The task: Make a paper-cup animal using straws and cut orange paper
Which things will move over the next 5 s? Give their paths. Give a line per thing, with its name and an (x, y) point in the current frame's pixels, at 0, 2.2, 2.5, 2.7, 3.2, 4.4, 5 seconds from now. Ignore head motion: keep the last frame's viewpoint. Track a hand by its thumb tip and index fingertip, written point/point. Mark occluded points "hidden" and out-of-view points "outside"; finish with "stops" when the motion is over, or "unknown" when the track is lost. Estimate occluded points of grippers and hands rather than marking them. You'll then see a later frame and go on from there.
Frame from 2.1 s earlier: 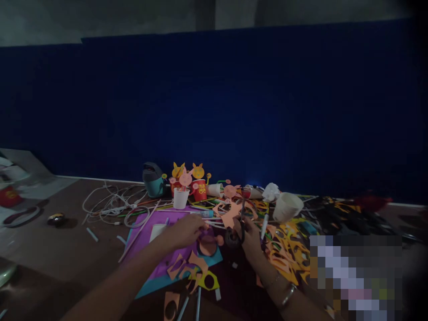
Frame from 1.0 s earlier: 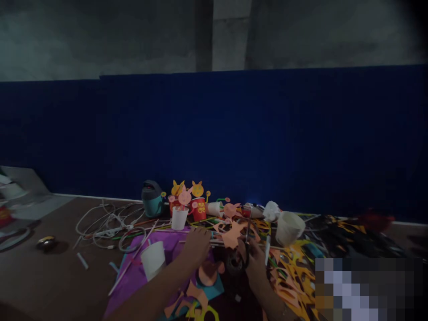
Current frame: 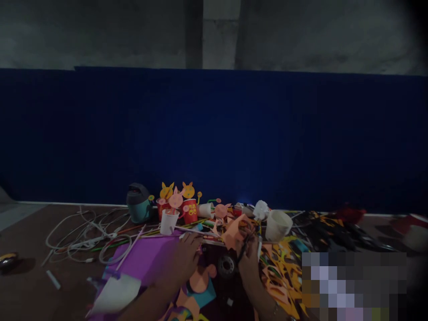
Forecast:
black scissors: (245, 244) (239, 246) (239, 246) (240, 243) (240, 242) (238, 244) (255, 234)
large orange paper circle: (199, 280) (199, 280) (199, 280) (199, 280) (199, 280) (203, 257) (207, 263)
left hand: (195, 254)/(205, 241) (183, 309)/(197, 292) (179, 305)/(196, 294) (179, 302)/(195, 290) (177, 295)/(189, 289) (188, 259)/(197, 256) (194, 259)/(200, 258)
right hand: (239, 240)/(244, 231) (234, 242)/(237, 234) (234, 242)/(237, 234) (233, 242)/(237, 233) (233, 242)/(237, 233) (232, 242)/(236, 233) (246, 228)/(248, 224)

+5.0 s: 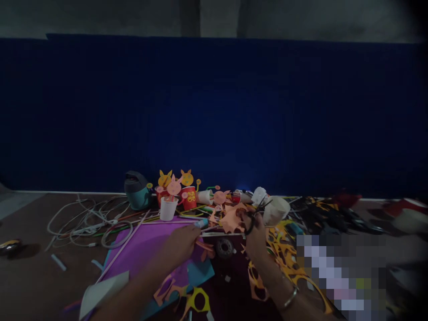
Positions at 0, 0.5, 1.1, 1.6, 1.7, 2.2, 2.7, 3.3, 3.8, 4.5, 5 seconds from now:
black scissors: (252, 219) (248, 210) (244, 206) (240, 210) (239, 212) (240, 216) (250, 206) (240, 202) (228, 216) (247, 209) (242, 212)
orange paper sheet with an oval hole: (231, 218) (231, 218) (233, 212) (218, 203) (218, 202) (205, 200) (212, 190) (206, 188) (190, 217) (181, 239) (166, 241)
large orange paper circle: (205, 247) (213, 278) stops
left hand: (192, 242)/(199, 242) (195, 248)/(195, 248) (198, 244)/(197, 246) (212, 216)/(210, 220) (208, 213)/(207, 217) (194, 209)/(193, 216) (205, 197)/(201, 203) (198, 195)/(199, 196) (182, 224)/(180, 231) (173, 230)/(168, 220) (195, 249)/(203, 237)
right hand: (244, 214)/(246, 210) (246, 215)/(241, 209) (245, 211)/(241, 200) (229, 212)/(232, 208) (228, 212)/(230, 208) (245, 222)/(241, 213) (244, 210)/(242, 204) (239, 214)/(237, 204) (228, 224)/(224, 216) (242, 202)/(235, 207) (233, 209)/(233, 205)

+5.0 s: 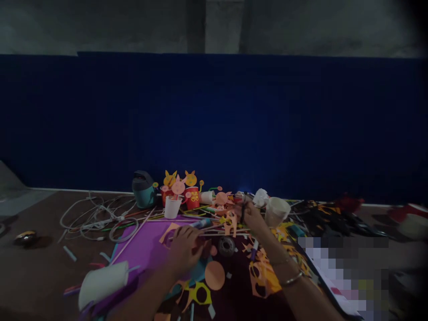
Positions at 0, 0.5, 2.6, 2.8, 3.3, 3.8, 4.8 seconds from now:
black scissors: (243, 210) (225, 231) (222, 226) (220, 229) (218, 230) (214, 230) (218, 226)
small orange paper piece: hidden hidden (212, 227) (204, 221) (204, 227) (198, 214) (206, 225)
left hand: (198, 245)/(205, 234) (194, 248)/(202, 247) (209, 233)/(210, 233) (203, 226)/(202, 226) (207, 230)/(207, 228) (197, 219)/(194, 220) (209, 226)/(207, 229)
right hand: (235, 208)/(235, 204) (227, 238)/(219, 231) (214, 228)/(216, 218) (212, 231)/(212, 222) (214, 235)/(212, 224) (207, 236)/(206, 228) (210, 227)/(212, 232)

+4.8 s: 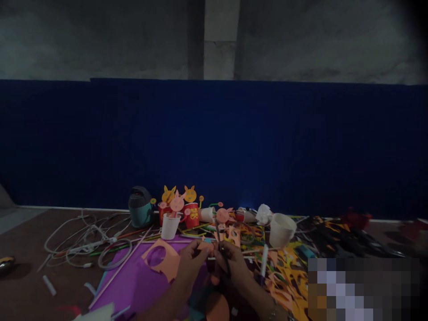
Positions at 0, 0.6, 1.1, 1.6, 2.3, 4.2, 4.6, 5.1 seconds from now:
black scissors: (221, 248) (214, 254) (214, 255) (214, 255) (213, 256) (216, 259) (215, 259) (214, 253)
small orange paper piece: (207, 247) (200, 237) (201, 238) (201, 238) (200, 237) hidden (201, 240) (204, 240)
right hand: (212, 249)/(214, 255) (203, 266)/(205, 263) (203, 265)/(209, 268) (203, 263)/(211, 269) (204, 265)/(211, 269) (207, 270)/(210, 269) (204, 266)/(210, 268) (204, 264)/(211, 267)

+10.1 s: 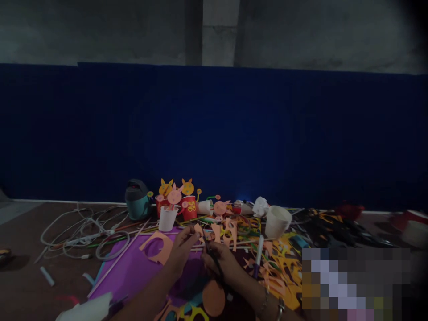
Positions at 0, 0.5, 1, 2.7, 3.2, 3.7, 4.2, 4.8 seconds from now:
black scissors: (209, 250) (208, 248) (207, 246) (210, 248) (217, 248) (225, 240) hidden hidden
small orange paper piece: (199, 231) (199, 232) (199, 231) (198, 238) (205, 247) (200, 236) hidden hidden
ragged orange paper scrap with cutouts: (226, 232) (226, 232) (226, 232) (226, 232) (226, 232) (215, 235) (220, 234) (220, 234)
left hand: (201, 233)/(199, 238) (200, 231)/(199, 239) (199, 231)/(198, 240) (199, 238)/(196, 246) (208, 259)/(203, 264) (202, 234)/(201, 238) (204, 262)/(205, 264) (182, 255)/(183, 257)

